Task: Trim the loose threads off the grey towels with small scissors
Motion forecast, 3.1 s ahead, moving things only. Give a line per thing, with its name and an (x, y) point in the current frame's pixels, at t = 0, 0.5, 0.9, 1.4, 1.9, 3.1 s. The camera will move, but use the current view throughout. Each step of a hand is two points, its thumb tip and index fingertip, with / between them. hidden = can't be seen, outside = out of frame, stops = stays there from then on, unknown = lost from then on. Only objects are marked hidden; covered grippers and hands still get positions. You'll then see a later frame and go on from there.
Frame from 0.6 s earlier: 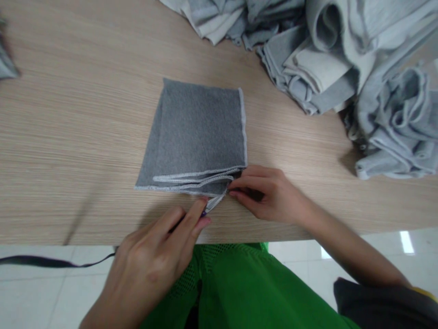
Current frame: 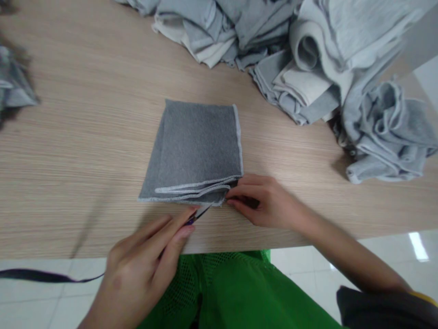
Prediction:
small purple-handled thread scissors: (194, 218) (191, 219) (206, 216) (206, 214) (190, 216) (117, 223)
left hand: (185, 235)/(195, 212) (185, 238)/(192, 209) (202, 232)/(205, 206) (204, 232)/(207, 209) (185, 238)/(193, 209) (120, 236)/(117, 210)
right hand: (231, 204)/(224, 204) (230, 205)/(225, 205) (229, 205)/(224, 205) (230, 204)/(224, 203) (231, 204)/(224, 203) (267, 150)/(266, 159)

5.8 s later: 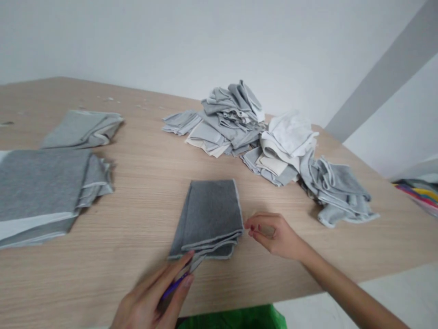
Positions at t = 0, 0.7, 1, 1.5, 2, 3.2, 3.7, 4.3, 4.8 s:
small purple-handled thread scissors: (182, 276) (209, 271) (211, 272) (213, 271) (213, 271) (203, 271) (178, 269) (163, 265) (165, 265)
left hand: (187, 285)/(190, 257) (213, 286)/(214, 261) (213, 286)/(216, 263) (215, 282)/(220, 257) (208, 279)/(219, 256) (200, 279)/(209, 254) (182, 277)/(183, 253) (163, 272)/(164, 253) (164, 274)/(165, 252)
right hand: (250, 232)/(243, 230) (246, 251)/(242, 250) (245, 251)/(242, 252) (243, 254)/(240, 254) (236, 260)/(232, 259) (238, 258)/(232, 263) (249, 210)/(248, 215) (151, 140)/(152, 145) (129, 131)/(127, 134)

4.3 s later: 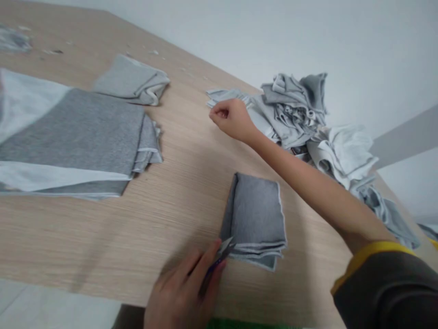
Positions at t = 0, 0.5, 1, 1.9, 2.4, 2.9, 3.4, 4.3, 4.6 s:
small purple-handled thread scissors: (218, 258) (220, 258) (219, 255) (256, 274) (260, 274) (259, 276) (253, 272) stops
left hand: (219, 266)/(220, 245) (218, 267)/(220, 244) (219, 267)/(219, 244) (250, 291)/(263, 265) (256, 287)/(266, 260) (258, 285)/(263, 262) (253, 281)/(259, 260) stops
right hand: (214, 116)/(212, 122) (185, 97)/(180, 100) (201, 99)/(211, 109) (303, 255)/(296, 255) (294, 265)/(289, 267) (284, 269)/(276, 265) (283, 268)/(281, 273) (295, 265)/(290, 265) (295, 265)/(291, 266)

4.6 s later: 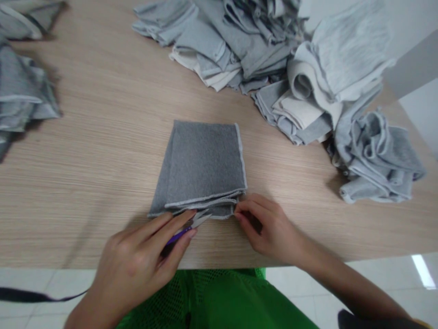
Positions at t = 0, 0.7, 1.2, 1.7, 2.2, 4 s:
small purple-handled thread scissors: (189, 226) (221, 235) (227, 227) (231, 219) (231, 218) (75, 215)
left hand: (188, 239)/(195, 215) (211, 248)/(219, 239) (218, 241)/(223, 229) (231, 221)/(237, 225) (235, 217)/(240, 228) (71, 235)/(89, 203)
right hand: (240, 217)/(234, 218) (243, 216)/(238, 217) (246, 216)/(240, 214) (247, 217)/(240, 215) (248, 216)/(241, 216) (217, 141)/(218, 150)

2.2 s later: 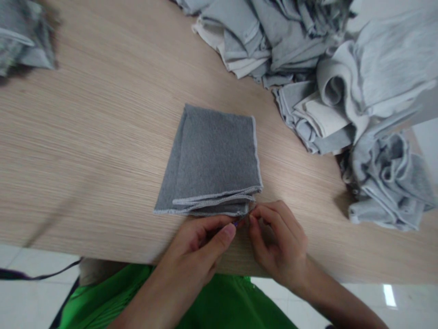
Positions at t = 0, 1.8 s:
small purple-handled thread scissors: (237, 221) (55, 188)
left hand: (244, 221)/(244, 233) (46, 212)/(75, 176)
right hand: (254, 221)/(248, 221) (247, 131)/(243, 142)

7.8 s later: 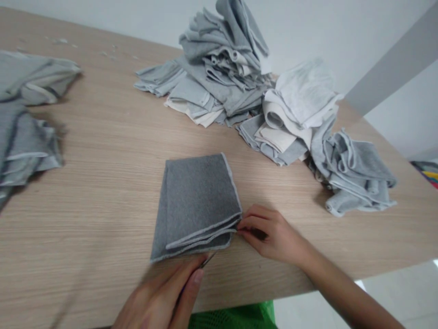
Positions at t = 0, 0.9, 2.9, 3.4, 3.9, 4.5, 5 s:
small purple-handled thread scissors: (203, 264) (208, 263) (199, 269) (227, 269) (226, 264) (233, 256) (235, 250)
left hand: (200, 283)/(209, 260) (210, 278)/(214, 247) (204, 286)/(211, 258) (215, 287)/(230, 263) (222, 281)/(236, 252) (223, 275)/(231, 255) (231, 247)/(245, 265)
right hand: (242, 233)/(236, 233) (246, 241)/(235, 244) (241, 245)/(241, 251) (245, 246)/(242, 251) (245, 245)/(243, 251) stops

